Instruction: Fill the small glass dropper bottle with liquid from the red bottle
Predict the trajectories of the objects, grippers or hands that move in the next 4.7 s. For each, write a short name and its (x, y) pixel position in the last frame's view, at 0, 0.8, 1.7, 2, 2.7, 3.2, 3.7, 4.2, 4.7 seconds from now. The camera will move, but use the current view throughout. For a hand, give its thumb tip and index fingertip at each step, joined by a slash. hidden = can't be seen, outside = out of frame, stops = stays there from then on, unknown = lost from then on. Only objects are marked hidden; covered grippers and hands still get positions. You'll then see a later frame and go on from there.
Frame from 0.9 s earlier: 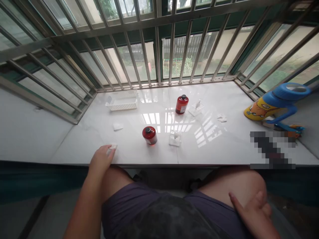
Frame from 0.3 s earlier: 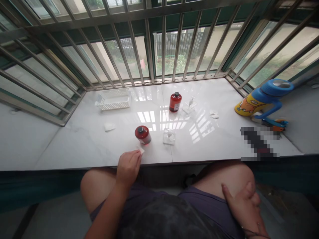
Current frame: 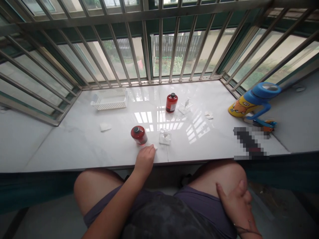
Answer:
small white folded tissue: (156, 147) (170, 139) (157, 147) (130, 156) (100, 151) stops
red bottle with white label: (139, 135) (139, 135) (139, 135) (139, 135) (139, 135) (148, 143) (148, 146) stops
small black bottle cap: (137, 130) (137, 130) (137, 130) (137, 130) (137, 130) (146, 139) (146, 143) stops
square clear glass bottle: (165, 138) (173, 133) (178, 131) (178, 131) (178, 131) (178, 131) (178, 131) (178, 131) (186, 142)
white dropper cap with pipette: (165, 134) (174, 128) (179, 127) (179, 127) (179, 127) (179, 127) (179, 127) (179, 127) (188, 137)
left hand: (153, 152)/(156, 152) (170, 144)/(172, 144) (154, 151)/(157, 149) (128, 159)/(129, 158) (144, 139)/(131, 125) (155, 147)/(148, 133) (156, 153)/(149, 134) (155, 148)/(149, 138) (155, 148)/(149, 137)
right hand: (218, 181)/(244, 183) (218, 182)/(243, 183) (219, 181)/(244, 183) (219, 181)/(244, 183) (219, 180)/(244, 183) (219, 181)/(244, 183) (217, 181)/(223, 172) (176, 132)/(181, 117) (191, 144)/(188, 130)

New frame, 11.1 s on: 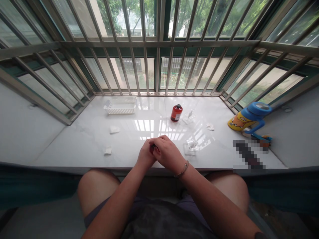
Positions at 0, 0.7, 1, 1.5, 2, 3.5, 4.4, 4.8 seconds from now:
right hand: (155, 149)/(149, 145) (155, 147)/(155, 146) (154, 147)/(158, 146) (155, 148)/(152, 144) (152, 150)/(148, 148) (156, 148)/(149, 142) (155, 147)/(154, 143) (158, 142)/(158, 140)

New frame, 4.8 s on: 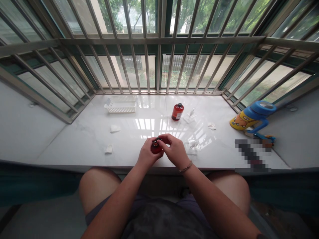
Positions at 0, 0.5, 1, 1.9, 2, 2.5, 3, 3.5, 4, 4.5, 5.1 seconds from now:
small black bottle cap: (158, 139) (170, 146) stops
square clear glass bottle: (191, 148) (191, 148) (191, 148) (192, 147) (192, 146) (177, 177) (171, 188) (167, 182) (171, 179) (172, 179) (186, 167)
white dropper cap with pipette: (194, 143) (194, 143) (194, 143) (195, 142) (195, 142) (181, 175) (177, 184) (170, 177) (174, 174) (176, 175) (194, 164)
left hand: (162, 150)/(158, 140) (163, 150)/(159, 139) (163, 150)/(159, 139) (156, 152)/(145, 139) (150, 159)/(145, 149) (179, 195)/(172, 165) (176, 203)/(175, 176) (171, 191)/(166, 168) (175, 188)/(165, 161) (175, 188)/(166, 161) (190, 175)/(185, 151)
right hand: (159, 142)/(159, 139) (170, 142)/(169, 145) (169, 146)/(169, 147) (189, 146)/(195, 138) (191, 144)/(195, 139) (178, 178)/(180, 167) (174, 192)/(173, 177) (178, 181)/(178, 164) (173, 189)/(178, 161) (172, 188)/(179, 160) (195, 168)/(198, 153)

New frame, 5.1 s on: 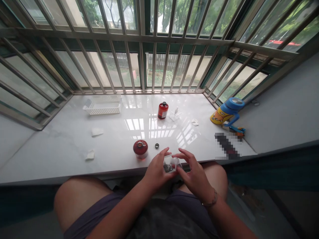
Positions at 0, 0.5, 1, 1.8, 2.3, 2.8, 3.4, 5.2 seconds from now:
red bottle with white label: (141, 149) (141, 149) (141, 149) (141, 149) (141, 149) (141, 149) (141, 149) (171, 170)
square clear glass bottle: (170, 165) (174, 151) (173, 149) (170, 149) stops
white dropper cap with pipette: (175, 161) (188, 148) (186, 145) (184, 145) (192, 141) (204, 123) (196, 125) (197, 126)
left hand: (174, 172)/(169, 149) (180, 158)/(172, 141) (178, 158)/(168, 137) unknown
right hand: (178, 165)/(180, 150) (189, 153)/(197, 139) (186, 151)/(194, 138) (183, 149)/(192, 137) (189, 145)/(198, 134) (201, 123)/(208, 117) (193, 127)/(194, 123) (163, 179)/(171, 159)

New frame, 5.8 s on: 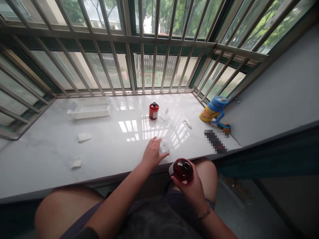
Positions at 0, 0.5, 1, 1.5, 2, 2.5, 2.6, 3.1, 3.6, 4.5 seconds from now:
red bottle with white label: (182, 171) (175, 165) (159, 166) (160, 165) (159, 163) (158, 149) (157, 146) (157, 138) stops
square clear glass bottle: (164, 148) (142, 163) (136, 174) (141, 176) (141, 175) (139, 158) (138, 156) (139, 149) stops
left hand: (167, 154)/(163, 140) (143, 168)/(142, 153) (139, 177)/(135, 162) (145, 179)/(140, 163) (145, 179)/(139, 163) (144, 163)/(137, 150) (142, 160)/(136, 147) (145, 153)/(137, 140) (147, 153)/(139, 140) (149, 153)/(140, 140)
right hand: (173, 176)/(183, 160) (168, 172)/(175, 155) (160, 172)/(158, 156) (163, 168)/(158, 154) (163, 165)/(156, 152) (159, 153)/(156, 140) (158, 150)/(156, 138) (159, 142)/(156, 130) (159, 141)/(156, 130) (161, 140)/(157, 129)

